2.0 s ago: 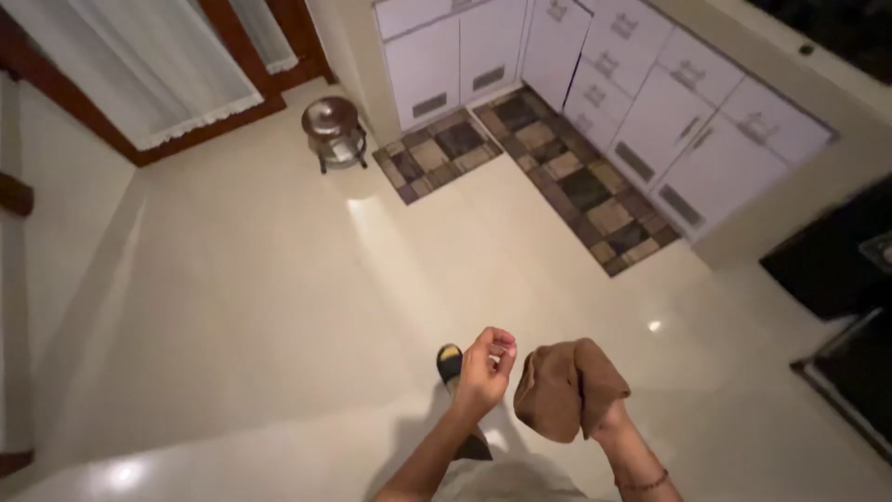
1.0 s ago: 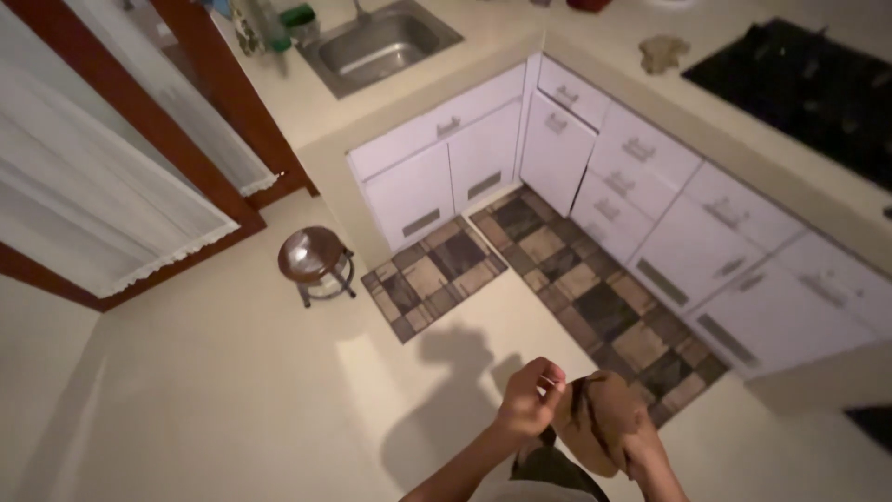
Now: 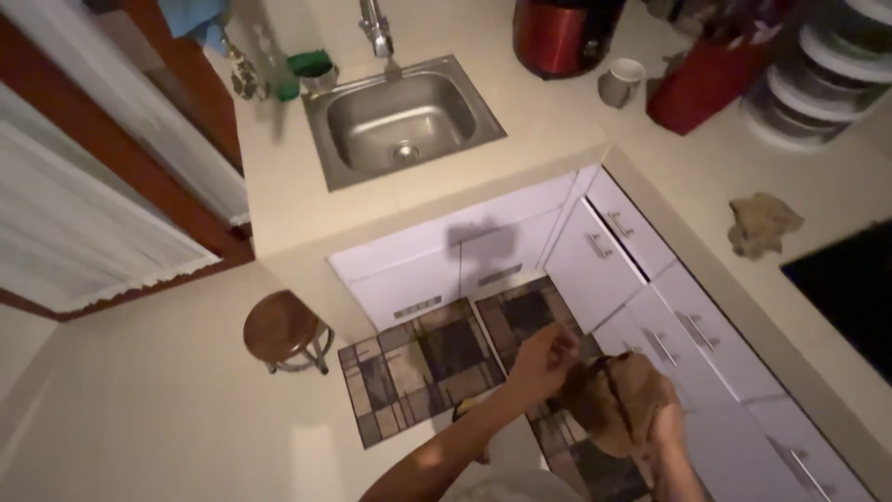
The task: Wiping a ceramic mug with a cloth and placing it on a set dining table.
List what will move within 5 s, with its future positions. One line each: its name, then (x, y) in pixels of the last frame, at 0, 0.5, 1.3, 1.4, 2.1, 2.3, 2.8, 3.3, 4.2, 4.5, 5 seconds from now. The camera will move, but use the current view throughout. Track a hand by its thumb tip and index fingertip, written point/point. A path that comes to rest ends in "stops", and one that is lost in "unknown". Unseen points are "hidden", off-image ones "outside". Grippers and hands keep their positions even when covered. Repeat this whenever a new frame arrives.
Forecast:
grey ceramic mug: (622, 82) (622, 82) (622, 82) (622, 82) (570, 80) (528, 75) (445, 79) (426, 92) (399, 96) (414, 100) (406, 89)
brown cloth: (613, 402) (575, 267) (609, 157) (609, 153) (577, 132) (547, 118) (479, 118) (453, 128) (435, 132) (456, 148) (477, 122)
left hand: (574, 351)/(572, 344) (545, 217)/(543, 207) (587, 115)/(587, 106) (590, 110)/(589, 103) (548, 125)/(546, 122) (532, 125)/(525, 125) (454, 117)/(443, 123) (442, 159)/(438, 150) (403, 131)/(411, 134) (431, 118)/(388, 102) (403, 108)/(389, 114)
right hand: (660, 376)/(638, 368) (596, 235)/(601, 244) (621, 121)/(624, 121) (621, 117)/(627, 116) (584, 103)/(583, 101) (546, 92)/(546, 94) (470, 94)/(468, 94) (429, 109)/(433, 108) (423, 107)/(421, 110) (451, 104)/(443, 112) (456, 103)/(450, 99)

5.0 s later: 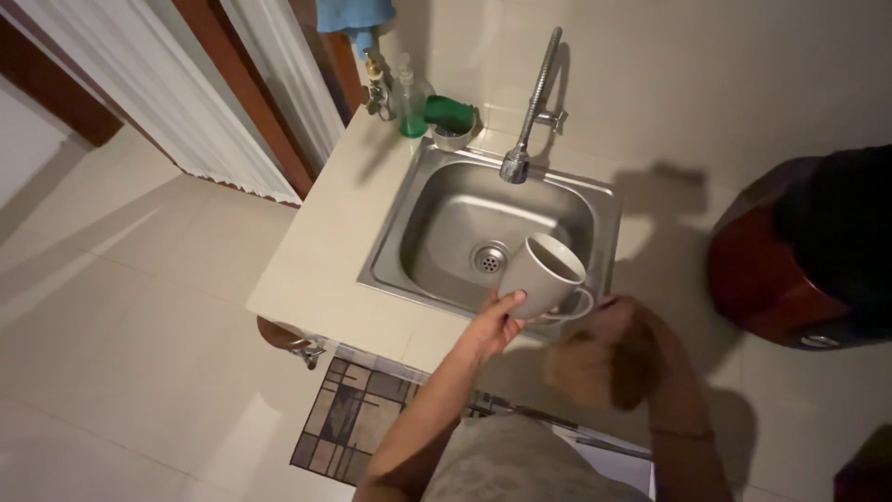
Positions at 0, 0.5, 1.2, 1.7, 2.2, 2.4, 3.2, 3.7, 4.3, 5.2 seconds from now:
grey ceramic mug: (542, 278) (552, 303) (567, 323) (540, 302) (555, 294) (559, 292) (561, 307) (568, 305) (563, 317) (551, 327)
brown cloth: (602, 361) (602, 319) (572, 371) (575, 335) (575, 338) (588, 329) (598, 339) (604, 323) (610, 327) (600, 323)
left hand: (523, 296)/(517, 270) (551, 316)/(541, 277) (565, 311)/(539, 293) (534, 288)/(537, 294) (560, 310)/(528, 268) (570, 323)/(531, 266) (544, 311)/(546, 274) (581, 347)/(547, 257) (564, 336)/(556, 305) (541, 320)/(550, 292)
right hand: (595, 321)/(596, 306) (612, 329)/(605, 314) (557, 364)/(554, 333) (609, 321)/(595, 311) (594, 324)/(588, 324) (609, 317)/(607, 320) (611, 340)/(603, 319) (605, 318)/(604, 322) (612, 324)/(602, 318) (602, 325)/(593, 312)

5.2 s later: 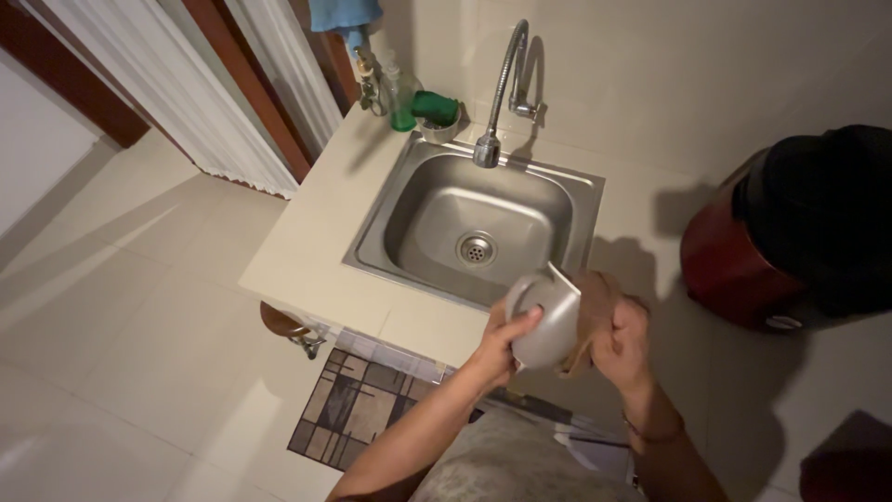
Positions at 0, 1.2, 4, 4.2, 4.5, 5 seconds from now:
grey ceramic mug: (544, 318) (537, 302) outside outside outside outside
brown cloth: (592, 317) (620, 282) hidden hidden outside outside
left hand: (534, 310)/(545, 285) (518, 333)/(515, 267) outside outside outside outside
right hand: (595, 318)/(586, 305) (604, 296)/(602, 282) unknown

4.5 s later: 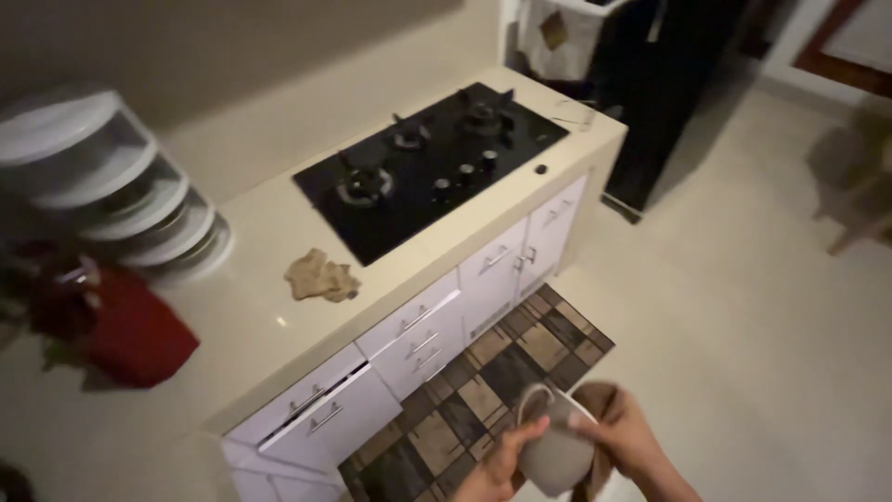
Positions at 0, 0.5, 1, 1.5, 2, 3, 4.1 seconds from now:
grey ceramic mug: (559, 441) (586, 391) (604, 430) (582, 423) (562, 450) (558, 440) (581, 430)
brown cloth: (596, 425) (641, 424) (656, 433) (623, 485) (606, 486) (595, 501) (612, 457)
left hand: (544, 422)/(560, 417) (566, 374)/(597, 364) (617, 466)/(604, 360) (604, 467)/(592, 364) (529, 390)/(605, 441) (577, 487)/(584, 384) (545, 384)/(577, 391)
right hand: (580, 428)/(578, 409) (663, 435)/(652, 406) (680, 422)/(651, 407) (625, 400)/(621, 397) (636, 448)/(620, 455) (604, 397)/(593, 400) (628, 462)/(617, 479)

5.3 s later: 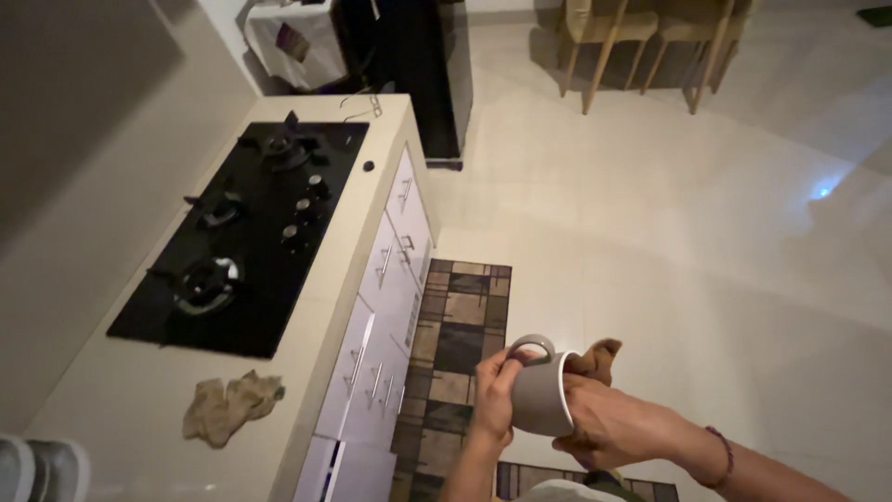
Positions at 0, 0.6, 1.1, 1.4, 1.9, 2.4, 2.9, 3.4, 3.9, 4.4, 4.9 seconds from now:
grey ceramic mug: (541, 393) (635, 331) (747, 291) (805, 289) (877, 214) (833, 150) (834, 77) (891, 3) outside outside outside
brown cloth: (595, 367) (669, 345) (802, 295) (845, 296) outside (871, 163) (879, 52) outside outside outside outside
left hand: (518, 358)/(536, 358) (615, 315)/(615, 313) (750, 285)/(723, 279) (825, 291)/(771, 276) (855, 197)/(871, 207) (835, 144)/(816, 140) (835, 58)/(846, 71) outside/(885, 2) outside outside outside
right hand: (561, 451)/(548, 425) (638, 333)/(647, 322) (833, 298)/(801, 280) (886, 282)/(834, 278) outside outside/(875, 152) (889, 33)/(857, 56) outside outside outside outside

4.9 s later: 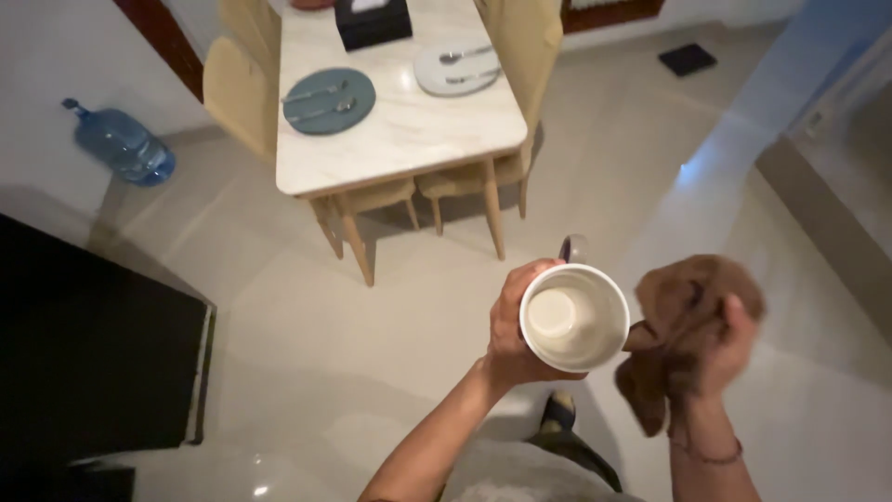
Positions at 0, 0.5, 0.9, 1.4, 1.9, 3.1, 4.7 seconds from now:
grey ceramic mug: (574, 318) (640, 215) (665, 212) (642, 161) (592, 123) outside outside
brown cloth: (683, 321) (678, 187) (699, 201) (651, 197) (603, 164) outside hidden
left hand: (601, 357)/(545, 272) (668, 243)/(643, 158) (667, 249)/(669, 173) (642, 200)/(646, 139) (592, 155)/(595, 104) outside outside/(473, 1)
right hand: (732, 301)/(706, 275) (682, 229)/(692, 228) (675, 259)/(661, 249) (639, 199)/(631, 191) (584, 164)/(569, 163) outside unknown

